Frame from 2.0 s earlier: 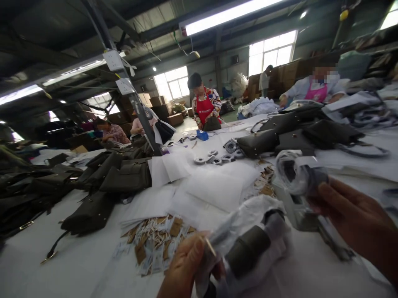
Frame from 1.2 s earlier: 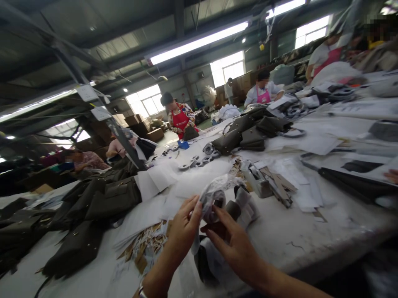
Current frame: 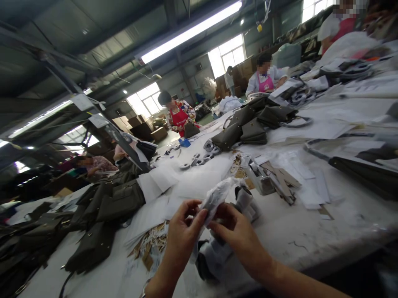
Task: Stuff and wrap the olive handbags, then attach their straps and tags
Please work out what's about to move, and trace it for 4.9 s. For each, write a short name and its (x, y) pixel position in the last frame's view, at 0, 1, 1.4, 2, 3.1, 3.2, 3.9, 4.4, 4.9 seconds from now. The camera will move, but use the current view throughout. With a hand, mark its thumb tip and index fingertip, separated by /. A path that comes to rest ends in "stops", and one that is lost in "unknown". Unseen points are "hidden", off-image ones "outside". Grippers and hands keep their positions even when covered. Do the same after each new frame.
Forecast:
wrapped olive handbag: (224, 232) (217, 206) (223, 205) (216, 216) (240, 201) (237, 200) (232, 205) (236, 199) (235, 199)
coiled strap in plastic: (211, 207) (197, 192) (211, 196) (205, 196) (217, 204) (217, 204) (218, 203) (219, 202) (221, 197)
cardboard band strip: hidden (277, 176) (279, 177) (232, 209) (202, 194) (202, 196) (211, 213) (213, 209) (216, 210)
left hand: (205, 210)/(203, 205) (186, 183)/(190, 186) (202, 193)/(204, 195) (196, 189)/(202, 194) (210, 210)/(200, 194) (209, 206)/(190, 190) (212, 209)/(210, 204) (214, 215)/(215, 206) (208, 220)/(210, 196)
right hand: (208, 222)/(210, 211) (282, 178)/(285, 179) (281, 180)/(285, 181) (248, 216)/(247, 216) (216, 209)/(213, 210) (216, 208)/(213, 210) (217, 212)/(214, 211) (217, 205)/(217, 206) (215, 203)/(215, 207)

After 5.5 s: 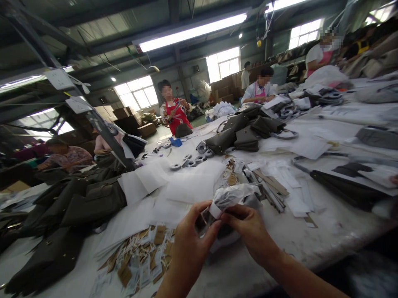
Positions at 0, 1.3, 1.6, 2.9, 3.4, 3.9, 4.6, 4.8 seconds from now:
wrapped olive handbag: (236, 214) (214, 228) (214, 226) (231, 206) (233, 207) (225, 210) (205, 244) (205, 244)
coiled strap in plastic: (218, 211) (189, 215) (189, 211) (199, 206) (206, 204) (201, 224) (210, 210) (210, 210)
cardboard band strip: (215, 210) (187, 211) (187, 209) (192, 211) (196, 216) (201, 221) (210, 205) (210, 205)
left hand: (215, 220)/(211, 205) (191, 216)/(177, 207) (191, 215)/(178, 206) unknown
right hand: (218, 215)/(216, 210) (258, 182)/(258, 185) (258, 191)/(261, 195) (196, 221)/(191, 214) (201, 222)/(197, 212) (210, 219)/(204, 227) (238, 226)/(235, 221) (239, 236)/(235, 228)

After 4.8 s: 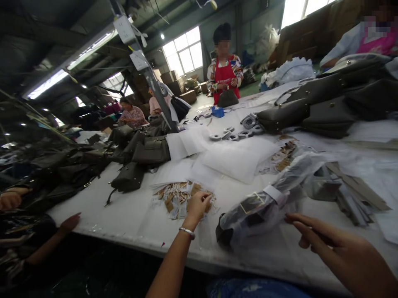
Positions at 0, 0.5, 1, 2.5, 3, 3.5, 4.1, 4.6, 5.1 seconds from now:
brown hang tag with string: hidden hidden (197, 197) (248, 196) (269, 211) (295, 249) (259, 238) (256, 246) (231, 229)
left hand: (211, 196)/(209, 197) (206, 199)/(204, 198) (201, 187)/(200, 190) (247, 186)/(245, 189) (257, 192)/(256, 197) (246, 191)/(245, 191) (236, 210)/(240, 202) (217, 201)/(218, 205) (220, 204)/(223, 199)
right hand: (298, 228)/(289, 217) (288, 226)/(278, 216) (282, 225)/(270, 217) (267, 193)/(253, 175) (270, 211)/(257, 190) (277, 216)/(265, 219) (242, 212)/(234, 210) (249, 225)/(245, 216) (241, 225)/(233, 224)

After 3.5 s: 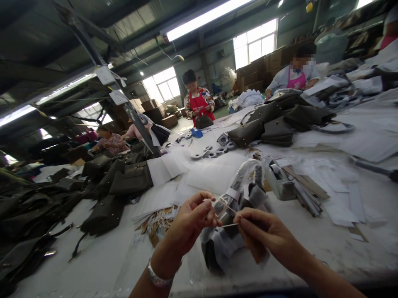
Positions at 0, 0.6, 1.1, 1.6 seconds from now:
brown hang tag with string: (254, 244) (238, 247) (235, 255) (212, 244)
left hand: (213, 203)/(214, 203) (216, 224)/(219, 216) (198, 219)/(200, 223) (200, 222)/(204, 216)
right hand: (240, 219)/(235, 226) (221, 225)/(215, 224) (227, 236)/(225, 229) (219, 238)/(212, 238)

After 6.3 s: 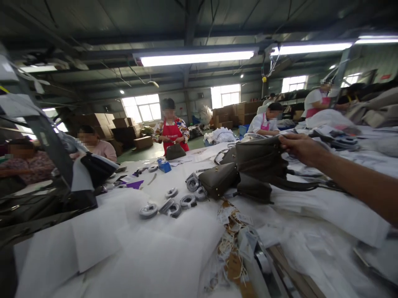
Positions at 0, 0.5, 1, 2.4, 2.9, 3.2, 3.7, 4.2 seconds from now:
olive handbag with gold clasp: (261, 161) hidden hidden outside outside hidden outside outside
white foam wrapping sheet: hidden hidden outside outside (137, 290) outside outside outside

